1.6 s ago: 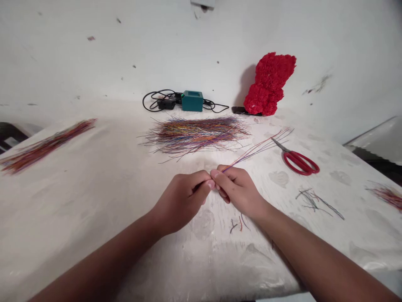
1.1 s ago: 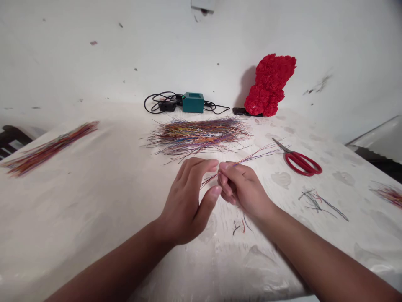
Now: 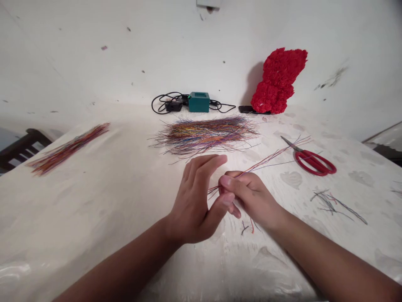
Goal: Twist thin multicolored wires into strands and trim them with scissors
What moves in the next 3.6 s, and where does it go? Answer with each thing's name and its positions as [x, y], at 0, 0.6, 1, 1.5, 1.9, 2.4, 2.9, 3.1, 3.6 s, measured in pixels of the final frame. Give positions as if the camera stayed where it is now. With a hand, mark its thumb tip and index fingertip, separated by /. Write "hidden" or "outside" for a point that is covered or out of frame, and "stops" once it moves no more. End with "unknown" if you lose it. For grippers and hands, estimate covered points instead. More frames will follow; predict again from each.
long strand of thin multicolored wires: [252, 167] [280, 162] [254, 160] [252, 158] [250, 161] [251, 161] [251, 161] [261, 162] [264, 159]
left hand: [227, 195]/[228, 163] [222, 183]/[225, 190] [222, 187]/[220, 200] [226, 199]/[229, 204] [226, 200]/[228, 208] [227, 204]/[233, 209] [227, 203]/[228, 205] [225, 199]/[223, 202] [225, 193]/[218, 204]
right hand: [221, 177]/[232, 208] [229, 172]/[237, 201] [223, 174]/[236, 204] [226, 174]/[242, 201] [224, 180]/[240, 205] [225, 182]/[241, 207] [224, 185]/[242, 209] [222, 180]/[242, 206] [222, 180]/[239, 199]

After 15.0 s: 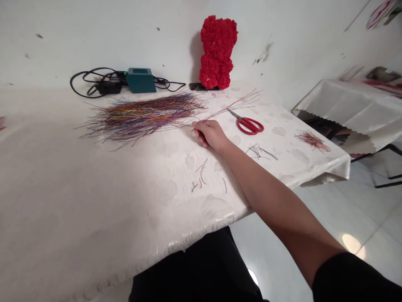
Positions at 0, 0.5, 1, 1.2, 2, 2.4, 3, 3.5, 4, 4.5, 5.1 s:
short red-orange wire offcut: [200, 182] [200, 182] [200, 182] [200, 182] hidden hidden [192, 183] [193, 184] hidden hidden hidden

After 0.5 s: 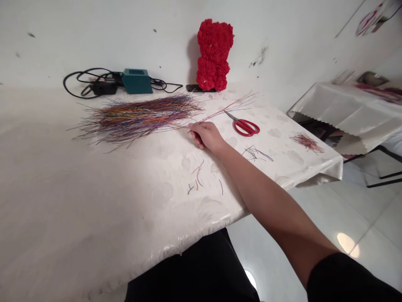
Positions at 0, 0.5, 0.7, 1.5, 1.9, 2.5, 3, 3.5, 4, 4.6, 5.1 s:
short red-orange wire offcut: [197, 185] [197, 185] [197, 185] hidden hidden [188, 185] [190, 186] hidden hidden hidden hidden

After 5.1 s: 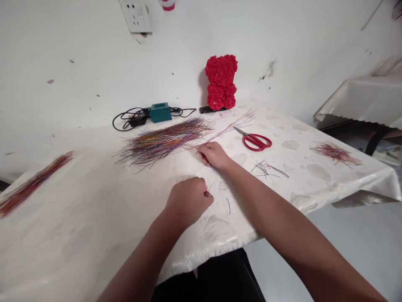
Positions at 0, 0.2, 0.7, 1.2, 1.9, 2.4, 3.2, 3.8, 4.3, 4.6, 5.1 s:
short purple wire offcut: [229, 206] [229, 206] [228, 204] [227, 202] [225, 197] [203, 196] stops
left hand: [201, 193]/[201, 198] [211, 197]/[212, 204] [230, 205]/[227, 207] [219, 200]/[219, 207] [216, 195]/[214, 201] [218, 197]/[217, 204] [199, 194]/[198, 199] [192, 208]/[194, 211] [188, 208]/[195, 211] [186, 208]/[197, 211] [179, 216]/[183, 222]

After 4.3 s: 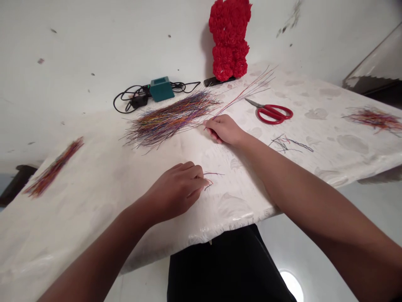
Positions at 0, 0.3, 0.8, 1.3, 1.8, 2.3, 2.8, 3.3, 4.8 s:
short dark wire offcut: [207, 186] [207, 186] [207, 186] [203, 186] [198, 188] [198, 188] [199, 189] hidden hidden
left hand: [199, 186]/[206, 189] [197, 186]/[208, 188] [190, 193]/[194, 199] [183, 204]/[205, 197] [173, 220]/[173, 230] [153, 242]/[179, 219] [197, 189]/[200, 189] [213, 177]/[210, 182] [207, 177]/[208, 180]

